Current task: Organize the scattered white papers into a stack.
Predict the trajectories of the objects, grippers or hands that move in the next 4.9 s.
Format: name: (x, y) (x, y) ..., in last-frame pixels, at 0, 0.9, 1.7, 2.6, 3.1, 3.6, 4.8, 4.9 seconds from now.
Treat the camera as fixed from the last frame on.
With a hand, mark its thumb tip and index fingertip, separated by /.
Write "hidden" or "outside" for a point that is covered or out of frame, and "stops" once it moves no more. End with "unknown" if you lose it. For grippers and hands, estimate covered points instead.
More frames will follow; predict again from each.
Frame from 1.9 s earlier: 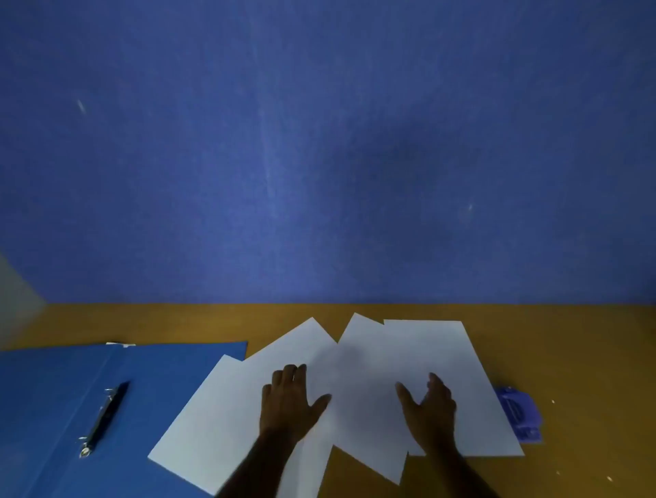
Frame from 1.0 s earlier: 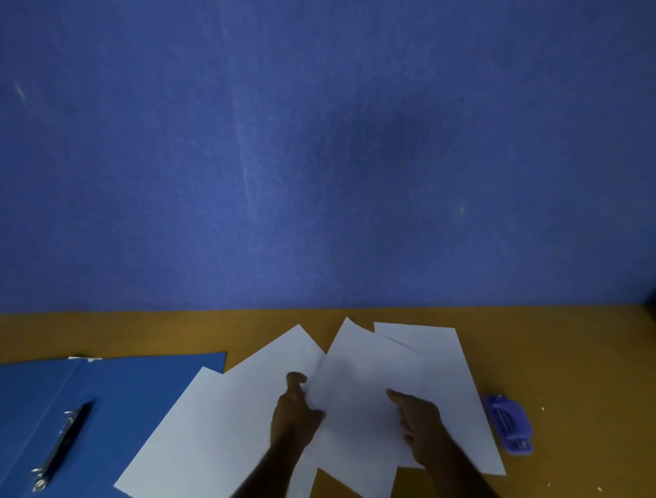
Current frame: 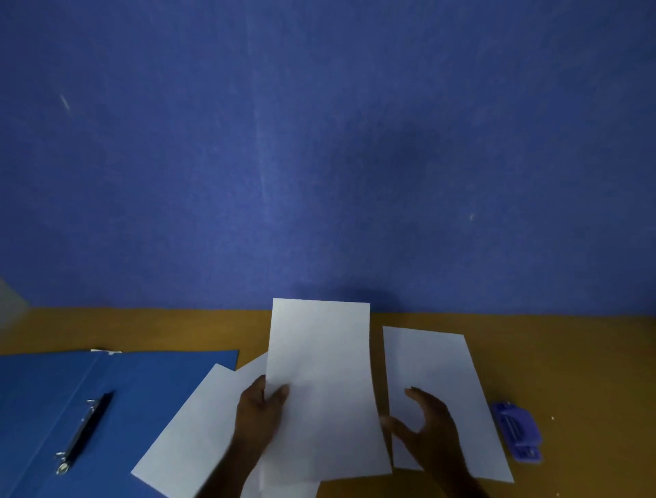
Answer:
white paper sheet: (324, 388) (327, 411) (351, 394) (418, 416) (418, 417) (411, 411) (359, 379) (359, 378)
white paper sheet: (439, 398) (337, 385) (356, 385) hidden hidden hidden hidden hidden
white paper sheet: (254, 378) (254, 378) (254, 378) (268, 413) (252, 422) (250, 409) (340, 404) (344, 401)
left hand: (286, 386)/(285, 376) (324, 383)/(317, 385) (309, 375)/(300, 345) (313, 448)/(287, 390) (293, 405)/(284, 378) (284, 405)/(283, 388) (316, 356)/(310, 346) (318, 360)/(314, 350)
right hand: (381, 417)/(404, 388) (314, 451)/(323, 399) (397, 381)/(389, 387) (457, 409)/(456, 403) (456, 405)/(456, 401) (443, 399)/(442, 393) unknown

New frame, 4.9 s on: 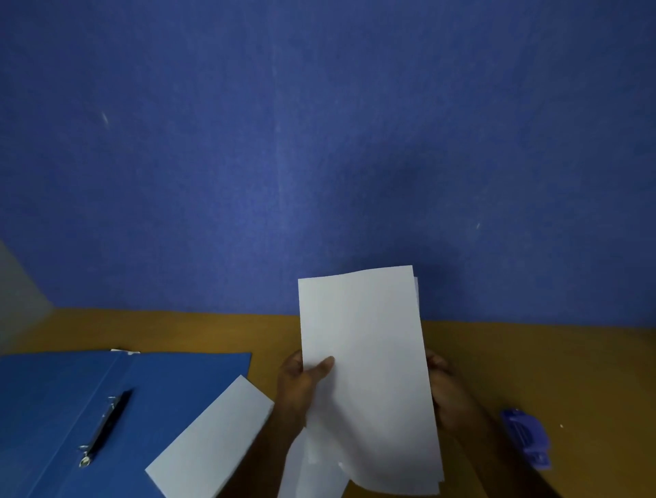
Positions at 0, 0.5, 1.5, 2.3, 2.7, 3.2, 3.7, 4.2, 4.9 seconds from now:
white paper sheet: (371, 378) (378, 380) (416, 399) (405, 360) (366, 379) (362, 373) (371, 366) (364, 389) (371, 375)
white paper sheet: (369, 378) (376, 380) (417, 401) hidden hidden hidden hidden hidden hidden
white paper sheet: (241, 454) (241, 454) (245, 476) (356, 440) (363, 424) hidden hidden hidden hidden
left hand: (332, 361)/(328, 351) (344, 366)/(327, 361) outside/(320, 423) (317, 351)/(320, 339) (316, 341)/(310, 339) (321, 339)/(315, 335) (347, 338)/(315, 311) (332, 343)/(317, 323) (334, 354)/(321, 335)

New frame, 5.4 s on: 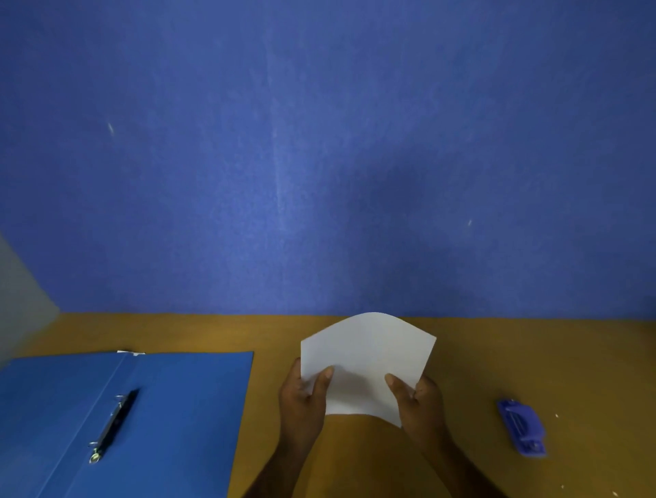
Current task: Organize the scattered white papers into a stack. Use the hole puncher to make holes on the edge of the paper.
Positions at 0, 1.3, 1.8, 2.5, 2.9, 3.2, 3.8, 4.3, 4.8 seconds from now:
white paper sheet: (365, 368) (448, 422) (464, 430) (473, 431) (476, 440) (477, 444) stops
left hand: (329, 368)/(318, 352) (424, 402)/(396, 389) (439, 405)/(414, 398) (445, 406)/(423, 398) (447, 414)/(424, 402) (449, 419)/(420, 405) (455, 416)/(427, 404) stops
right hand: (387, 376)/(398, 364) (545, 419)/(546, 421) (537, 418)/(539, 431) (536, 419)/(536, 427) (535, 419)/(535, 425) stops

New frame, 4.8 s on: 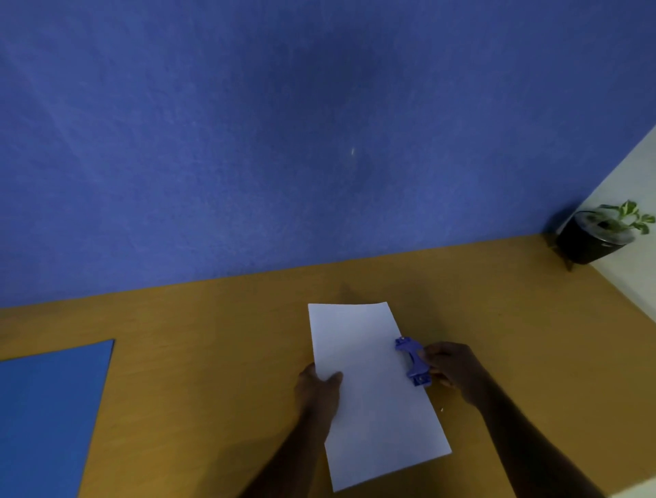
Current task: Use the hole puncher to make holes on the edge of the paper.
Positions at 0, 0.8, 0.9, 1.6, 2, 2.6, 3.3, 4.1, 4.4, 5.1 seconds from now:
white paper sheet: (371, 390) (371, 393) (372, 392) (371, 390) (372, 388) (370, 392) (324, 380) (313, 374) (296, 375) (335, 394)
left hand: (343, 370)/(319, 362) (346, 379)/(331, 370) (346, 378)/(330, 370) (345, 377)/(323, 367) (347, 377)/(326, 368) (342, 377)/(318, 370) (297, 369)/(287, 357) (304, 321)/(311, 316) (288, 340)/(293, 329) (297, 377)/(299, 369)
right hand: (419, 355)/(420, 357) (419, 356)/(421, 358) (420, 356)/(422, 359) (421, 361)/(427, 365) (418, 357)/(431, 366) (417, 353)/(431, 358) (370, 346)/(374, 350) (307, 339)/(287, 339) (333, 346)/(340, 323) (377, 382)/(378, 379)

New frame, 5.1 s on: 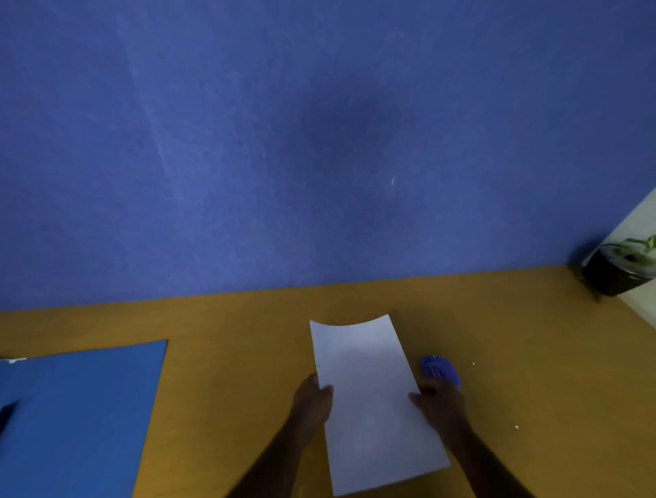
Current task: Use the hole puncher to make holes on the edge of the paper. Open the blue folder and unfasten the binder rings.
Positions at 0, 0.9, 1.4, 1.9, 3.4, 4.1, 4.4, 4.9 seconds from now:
blue ring binder folder: (67, 424) (67, 424) (67, 424) (67, 424) (186, 422) (243, 411) (239, 410) (232, 411)
left hand: (335, 384)/(335, 378) (329, 387)/(311, 365) (212, 379)/(201, 365) (40, 401)/outside (201, 406)/(188, 388) (263, 441)/(244, 374) (258, 435)/(243, 368) (244, 456)/(242, 365)
right hand: (410, 396)/(411, 393) (415, 400)/(431, 388) (280, 392)/(289, 387) (126, 425)/(140, 430) (311, 388)/(309, 374) (362, 397)/(378, 383) (356, 390)/(369, 373) (262, 443)/(272, 360)

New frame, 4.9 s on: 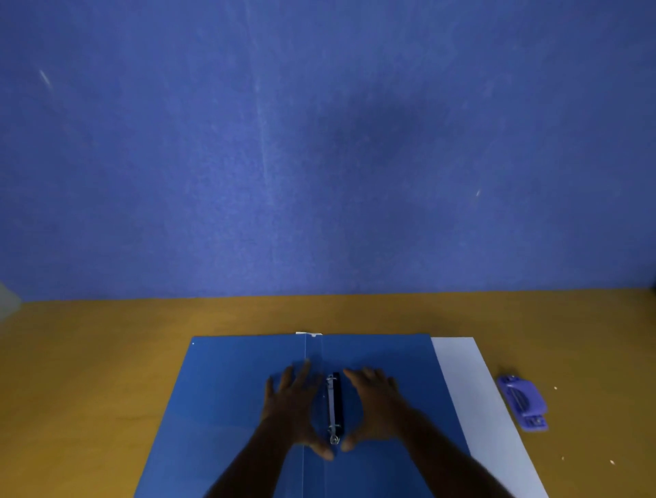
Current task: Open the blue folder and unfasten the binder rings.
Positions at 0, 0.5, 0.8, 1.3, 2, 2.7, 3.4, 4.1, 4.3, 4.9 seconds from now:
left hand: (329, 459)/(319, 368) (327, 459)/(321, 369) (327, 458)/(321, 367) (327, 460)/(320, 368) (327, 458)/(317, 365) (330, 434)/(327, 372) (327, 437)/(326, 374) (428, 457)/(408, 396) (433, 468)/(406, 410) (426, 450)/(412, 390)
right hand: (346, 448)/(347, 366) (341, 442)/(339, 366) (345, 454)/(341, 375) (337, 448)/(335, 374) (329, 439)/(333, 365) (333, 431)/(329, 377) (341, 434)/(335, 374) (457, 374)/(473, 334) (456, 375)/(475, 328) (455, 368)/(466, 335)

